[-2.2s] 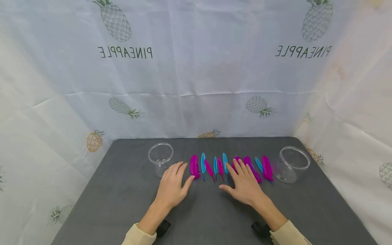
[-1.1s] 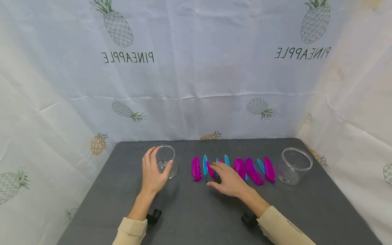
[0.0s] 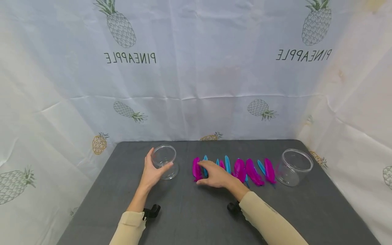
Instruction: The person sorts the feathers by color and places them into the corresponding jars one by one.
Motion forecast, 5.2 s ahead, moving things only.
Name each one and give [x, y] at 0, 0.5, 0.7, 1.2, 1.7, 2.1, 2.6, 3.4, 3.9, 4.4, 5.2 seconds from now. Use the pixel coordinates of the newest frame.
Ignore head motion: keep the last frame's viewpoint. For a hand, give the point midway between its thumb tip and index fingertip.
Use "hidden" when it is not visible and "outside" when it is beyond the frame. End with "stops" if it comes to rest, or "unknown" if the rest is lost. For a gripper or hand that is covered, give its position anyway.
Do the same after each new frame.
clear plastic jar: [165, 162] [165, 163] [165, 163] [167, 164] [168, 165] [171, 166] [174, 168] [181, 170] [186, 174] [188, 177] [191, 179]
broad magenta feather: [197, 169] [197, 169] [196, 170] [196, 168] [199, 165] [199, 163] [200, 156] [197, 151] [194, 155] [191, 165] [195, 185]
left hand: [160, 157] [160, 157] [160, 157] [162, 158] [163, 159] [166, 161] [169, 162] [177, 165] [183, 168] [185, 171] [188, 173]
right hand: [197, 175] [195, 178] [195, 179] [194, 177] [195, 169] [196, 161] [199, 152] [198, 147] [196, 150] [192, 161] [200, 162]

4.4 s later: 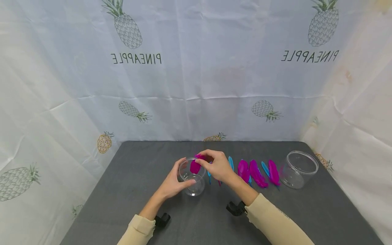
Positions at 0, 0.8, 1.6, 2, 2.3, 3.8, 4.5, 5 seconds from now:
clear plastic jar: [192, 177] [195, 179] [196, 182] [197, 184] [198, 186] stops
broad magenta feather: [195, 165] [198, 185] [199, 189] [200, 190] [201, 192] stops
left hand: [189, 171] [191, 173] [193, 177] [195, 179] [196, 180] stops
right hand: [196, 161] [204, 162] [217, 171] [218, 174] [218, 178] [214, 184] [212, 175] [216, 162]

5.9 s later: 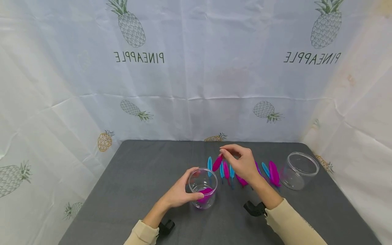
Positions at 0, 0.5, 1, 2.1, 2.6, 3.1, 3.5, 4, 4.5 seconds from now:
slim magenta feather: [217, 163] [212, 170] [209, 178] [208, 189] hidden hidden hidden hidden hidden
right hand: [222, 153] [215, 160] [209, 171] [204, 175] [209, 174] [217, 174] [224, 175] [228, 177] [228, 177]

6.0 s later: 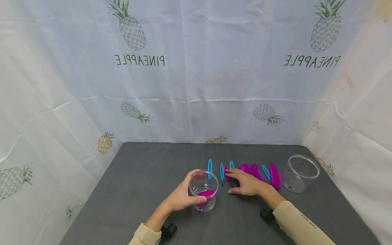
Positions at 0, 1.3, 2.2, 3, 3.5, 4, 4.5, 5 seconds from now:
slim magenta feather: [227, 174] [227, 174] [227, 174] [224, 171] [218, 170] [213, 172] [208, 176] [206, 181]
right hand: [227, 184] [224, 183] [228, 169] [227, 163] [221, 164] [215, 168] [208, 172] [204, 177]

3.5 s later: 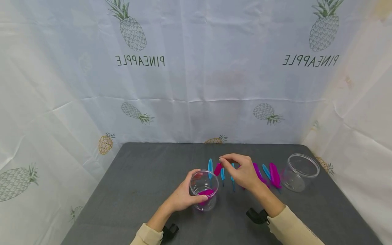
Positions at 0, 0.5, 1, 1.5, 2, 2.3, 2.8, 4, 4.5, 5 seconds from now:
slim magenta feather: [218, 169] [213, 170] [209, 175] [207, 180] [208, 191] hidden hidden hidden hidden hidden
right hand: [221, 163] [215, 166] [209, 171] [204, 176] [203, 176] [206, 176] [217, 174] [239, 180] [244, 183] [245, 183]

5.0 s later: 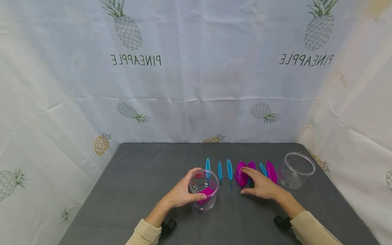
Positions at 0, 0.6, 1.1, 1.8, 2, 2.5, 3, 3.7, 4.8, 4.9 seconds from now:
broad magenta feather: [241, 174] [241, 173] [239, 172] [239, 167] [237, 166] [232, 164] [222, 161] [207, 165] [200, 175] [200, 176]
right hand: [242, 182] [241, 182] [242, 179] [244, 173] [243, 172] [236, 168] [229, 166] [215, 170] [204, 184] [204, 184]

